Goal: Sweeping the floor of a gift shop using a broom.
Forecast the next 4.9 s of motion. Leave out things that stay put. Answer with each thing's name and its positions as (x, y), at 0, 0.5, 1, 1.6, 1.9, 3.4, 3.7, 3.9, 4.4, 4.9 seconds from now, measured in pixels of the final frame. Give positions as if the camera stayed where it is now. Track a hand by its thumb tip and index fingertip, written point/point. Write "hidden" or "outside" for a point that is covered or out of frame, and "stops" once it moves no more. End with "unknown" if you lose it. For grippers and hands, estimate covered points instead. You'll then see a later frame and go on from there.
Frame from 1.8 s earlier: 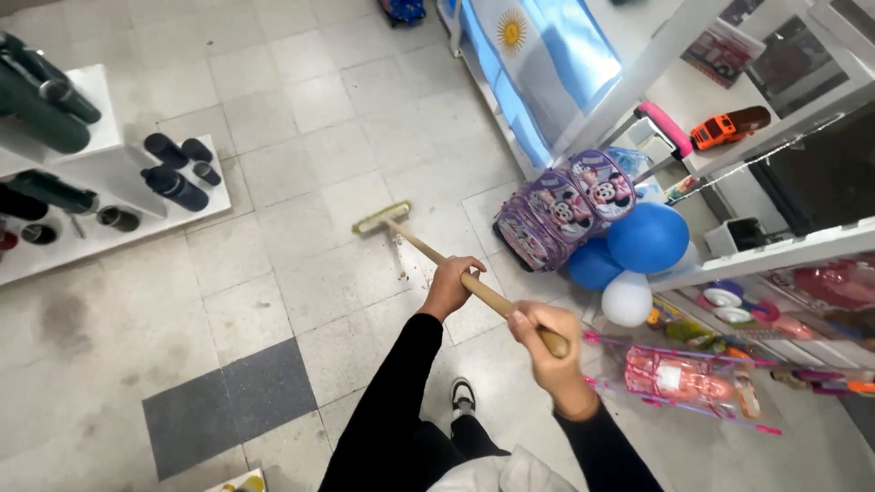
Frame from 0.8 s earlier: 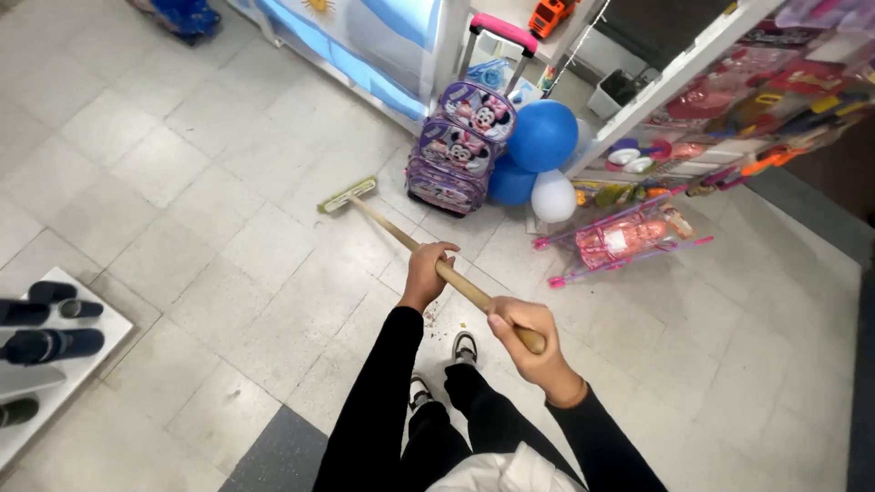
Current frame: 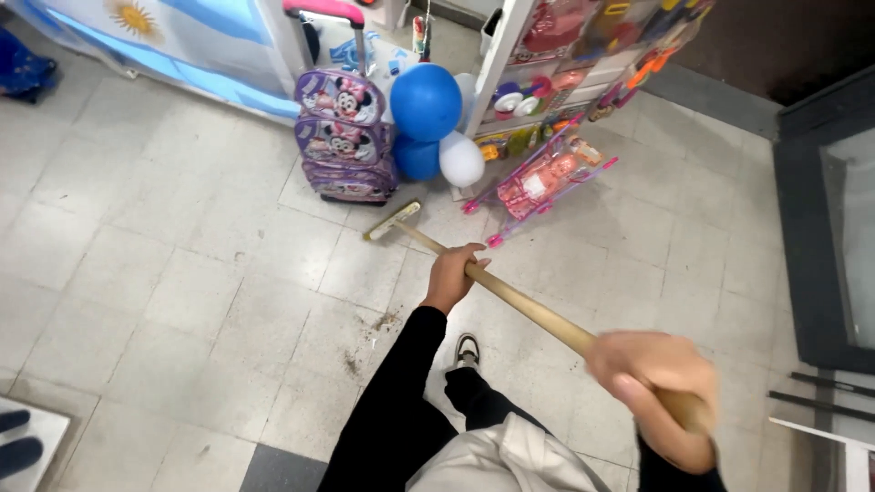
wooden-handled broom: (489, 282) (610, 319) (489, 329) (453, 360) (574, 357) (578, 426) (492, 487) (481, 462) (563, 437) outside
left hand: (491, 262)/(487, 250) (581, 312)/(576, 320) (461, 298)/(455, 306) (425, 330)/(427, 324) (535, 329)/(539, 328) (504, 370)/(502, 363) (440, 430)/(441, 434) (441, 410)/(441, 414) (505, 373)/(503, 362) outside
right hand: (613, 372)/(641, 401) (837, 365)/(871, 417) (714, 375)/(712, 388) (544, 422)/(582, 417) (737, 413)/(790, 417) outside outside outside/(563, 472) outside outside

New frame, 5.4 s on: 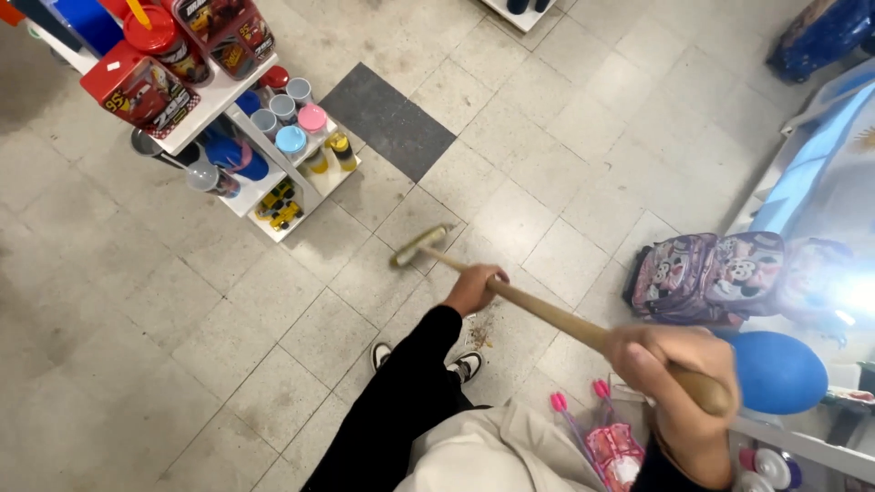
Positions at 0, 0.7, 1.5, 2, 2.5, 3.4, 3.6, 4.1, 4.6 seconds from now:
wooden-handled broom: (513, 294) (348, 295) (148, 375) (128, 411) outside outside outside outside outside
left hand: (502, 284)/(507, 285) (375, 276)/(377, 266) (214, 321)/(217, 322) (227, 351)/(228, 346) (85, 258)/(82, 262) (86, 222)/(88, 223) outside outside outside
right hand: (624, 344)/(661, 387) (346, 353)/(383, 385) (89, 455)/(121, 473) outside outside outside outside outside outside

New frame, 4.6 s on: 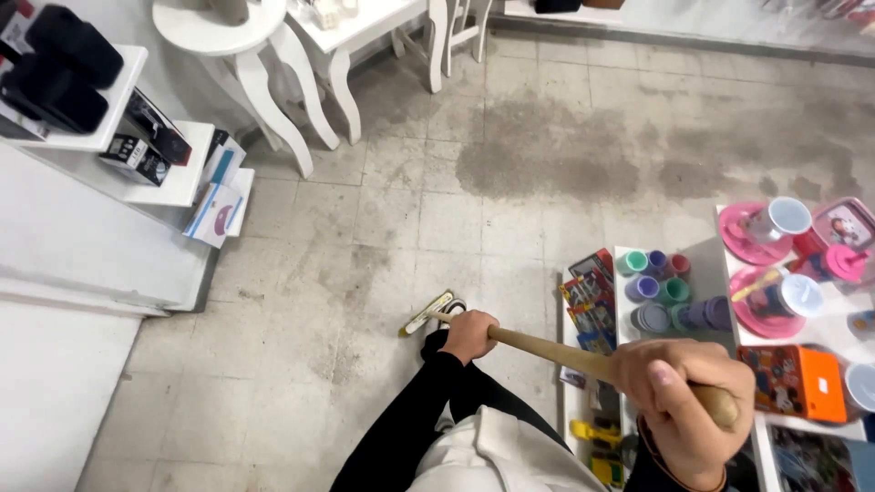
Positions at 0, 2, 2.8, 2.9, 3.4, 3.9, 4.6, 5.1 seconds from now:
wooden-handled broom: (511, 339) outside outside outside (490, 40) (530, 31) outside outside
left hand: (495, 338)/(492, 339) (426, 1)/(426, 0) (471, 46)/(467, 42) (476, 24)/(475, 21) (479, 123)/(477, 121) (527, 85)/(528, 85) (551, 50)/(548, 46) (583, 9)/(582, 8)
right hand: (654, 368)/(675, 413) outside outside outside outside outside outside outside

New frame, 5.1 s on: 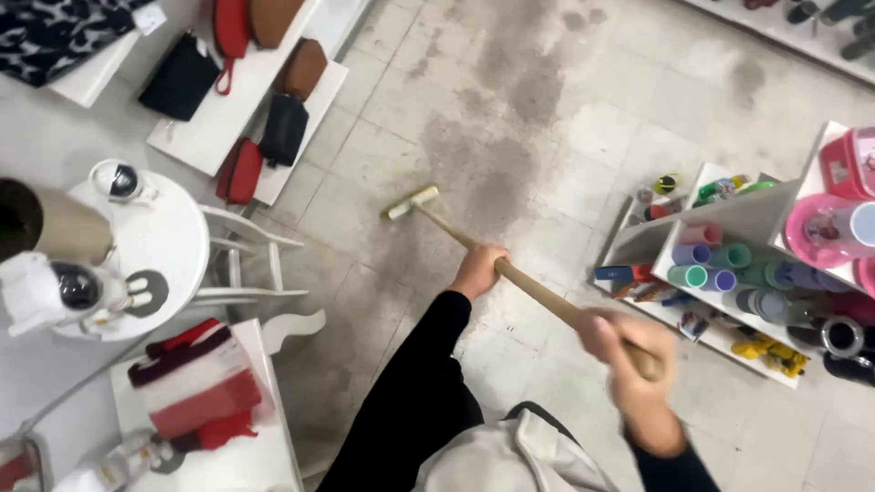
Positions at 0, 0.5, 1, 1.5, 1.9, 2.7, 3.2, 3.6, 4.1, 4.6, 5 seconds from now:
wooden-handled broom: (514, 275) (510, 195) (514, 74) (581, 62) (517, 132) (559, 269) (582, 316) (623, 350) (577, 119) (640, 133) (646, 10)
left hand: (505, 267)/(510, 276) (500, 213)/(501, 220) (499, 115)/(502, 117) (540, 134)/(537, 139) (482, 178)/(485, 176) (500, 301)/(500, 299) (517, 322)/(513, 324) (568, 352)/(568, 358) (546, 155)/(556, 155) (586, 212)/(582, 209) (618, 66)/(623, 68)
right hand: (596, 323)/(583, 346) (662, 206)/(653, 266) (565, 1)/(573, 48) outside (616, 75)/(585, 108) (704, 270)/(655, 301) (807, 435)/(773, 476) (738, 476)/outside (642, 89)/(628, 130) outside/(818, 23) outside

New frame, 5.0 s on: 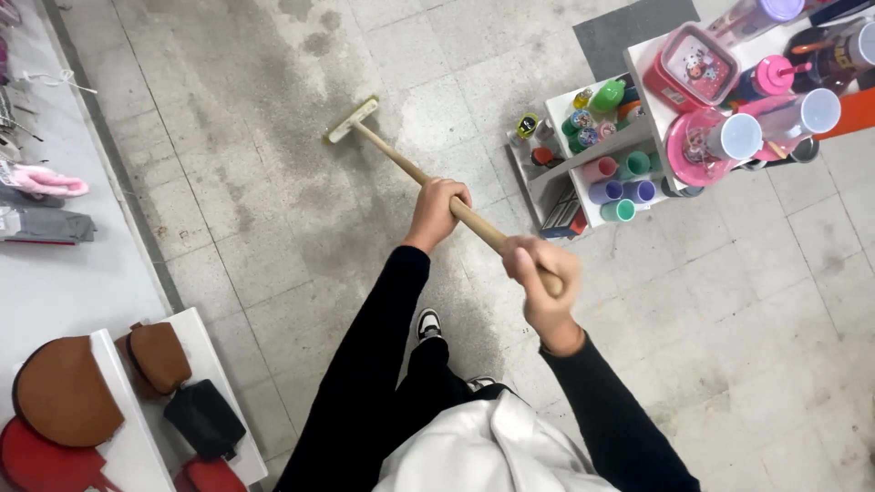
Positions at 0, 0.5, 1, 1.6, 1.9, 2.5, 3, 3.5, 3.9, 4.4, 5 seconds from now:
wooden-handled broom: (462, 212) (555, 291) (475, 128) (575, 98) (495, 9) outside outside outside outside outside outside
left hand: (458, 206)/(468, 212) (543, 302)/(542, 309) (470, 139)/(477, 142) (536, 162)/(547, 166) (477, 83)/(483, 88) outside outside outside outside outside outside
right hand: (524, 257)/(533, 292) (786, 352)/(784, 415) (528, 117)/(536, 160) outside outside outside outside outside outside outside outside

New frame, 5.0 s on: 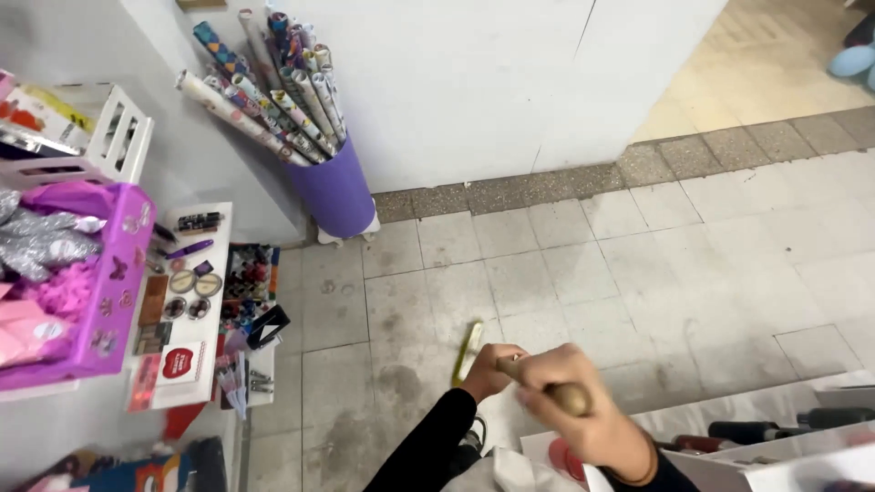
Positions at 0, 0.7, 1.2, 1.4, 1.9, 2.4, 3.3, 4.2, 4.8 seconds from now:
wooden-handled broom: (510, 366) (478, 197) (571, 67) (551, 73) (649, 38) (641, 41) outside (557, 6) outside
left hand: (517, 363)/(525, 369) (459, 244)/(451, 248) (573, 133)/(561, 137) (525, 141)/(525, 142) (617, 103)/(620, 104) (613, 84)/(616, 81) (594, 45)/(591, 46) (530, 77)/(529, 73) (584, 50)/(583, 47)
right hand: (520, 390)/(564, 409) (543, 128)/(564, 133) outside outside outside outside outside outside outside

